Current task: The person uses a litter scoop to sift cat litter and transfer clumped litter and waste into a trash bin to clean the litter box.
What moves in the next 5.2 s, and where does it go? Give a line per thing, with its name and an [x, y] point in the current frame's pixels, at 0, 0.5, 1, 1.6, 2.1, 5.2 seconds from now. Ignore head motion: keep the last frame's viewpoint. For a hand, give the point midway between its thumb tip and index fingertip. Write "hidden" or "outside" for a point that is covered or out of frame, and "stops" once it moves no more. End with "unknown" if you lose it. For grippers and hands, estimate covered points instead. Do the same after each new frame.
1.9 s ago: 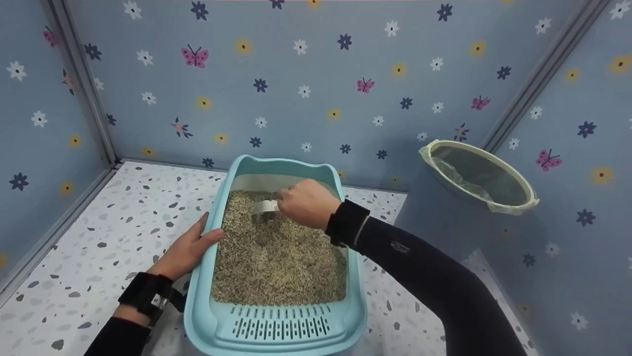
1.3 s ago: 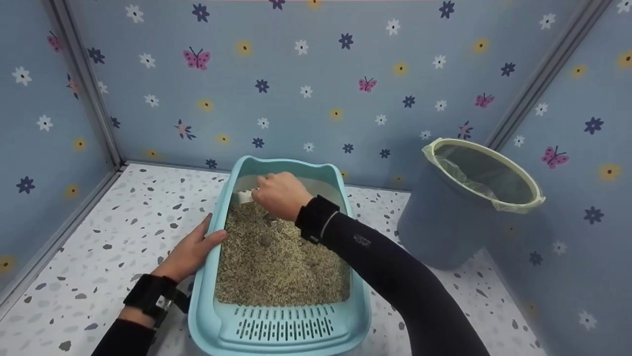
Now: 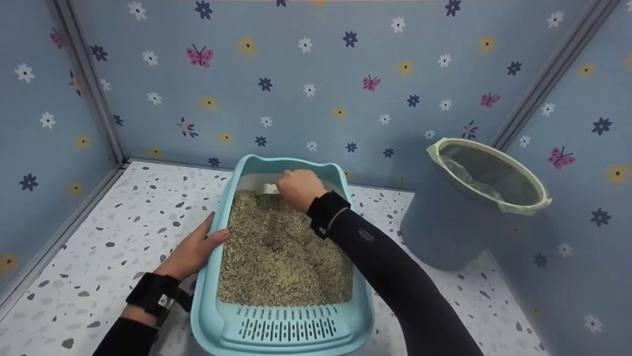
white slotted litter scoop: [269, 193] [302, 196] [313, 221] [321, 237] [325, 239] [290, 218]
gray-brown litter clumps: [270, 236] [270, 236] [270, 236] [270, 236] [270, 236] [289, 215]
right hand: [283, 185] [309, 184] [316, 199] [325, 211] [331, 211] [300, 229]

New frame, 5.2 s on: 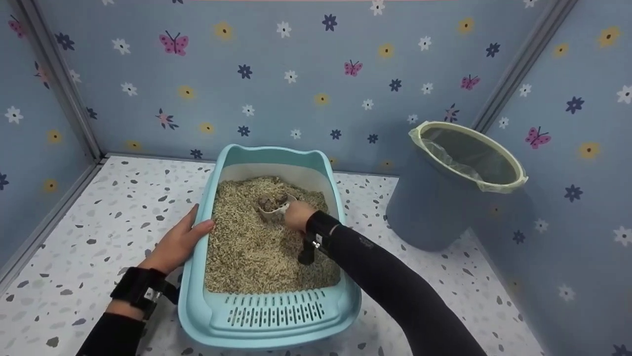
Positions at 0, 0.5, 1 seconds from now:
white slotted litter scoop: [275, 207] [276, 199] [277, 191]
gray-brown litter clumps: [273, 203] [274, 195] [275, 187]

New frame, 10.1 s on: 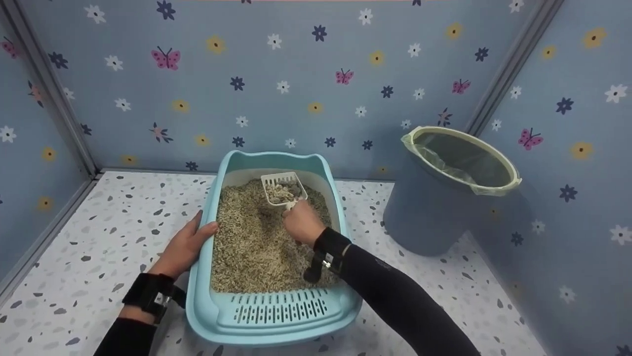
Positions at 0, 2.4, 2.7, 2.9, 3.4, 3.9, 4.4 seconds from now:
white slotted litter scoop: [284, 191] [292, 229] [286, 231] [292, 231] [305, 233] [295, 228] [288, 235]
gray-brown litter clumps: [283, 193] [289, 228] [287, 229] [292, 230] [304, 232] [293, 228] [285, 235]
right hand: [279, 215] [322, 231] [317, 232] unknown

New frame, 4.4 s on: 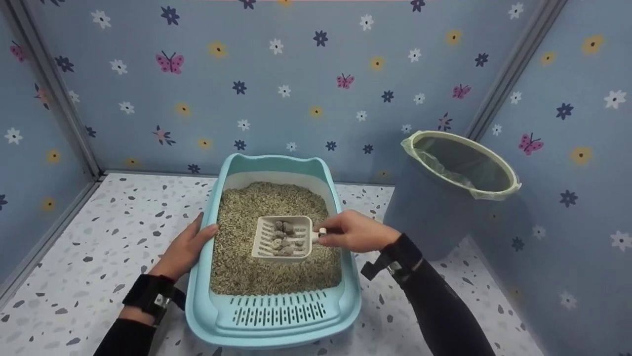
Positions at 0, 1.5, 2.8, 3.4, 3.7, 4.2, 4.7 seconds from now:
white slotted litter scoop: [286, 237] [434, 130] [443, 145] [445, 126] [420, 124] [322, 171] [293, 193]
gray-brown litter clumps: [283, 237] [433, 130] hidden hidden hidden hidden hidden
right hand: [310, 236] [448, 150] [467, 159] [452, 147] [427, 150] [338, 189] [306, 207]

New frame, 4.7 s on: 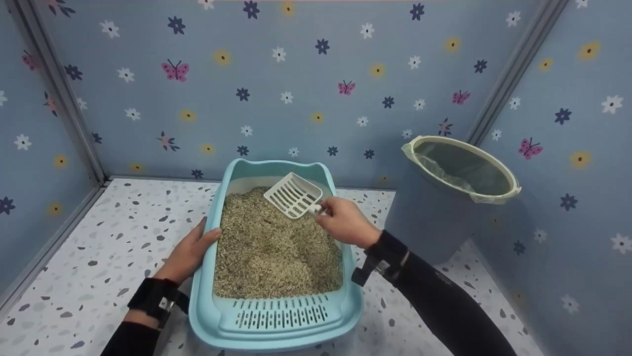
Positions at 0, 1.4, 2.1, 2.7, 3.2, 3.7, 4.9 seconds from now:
white slotted litter scoop: [295, 197] [285, 242] stops
light blue litter box: [275, 254] [275, 254] [277, 254] [267, 252] stops
left hand: [210, 213] [200, 231] [201, 260] [177, 261] [173, 261] [171, 251] [187, 276]
right hand: [308, 211] [320, 207] [332, 214] [340, 225] [340, 221] [354, 229] [354, 222]

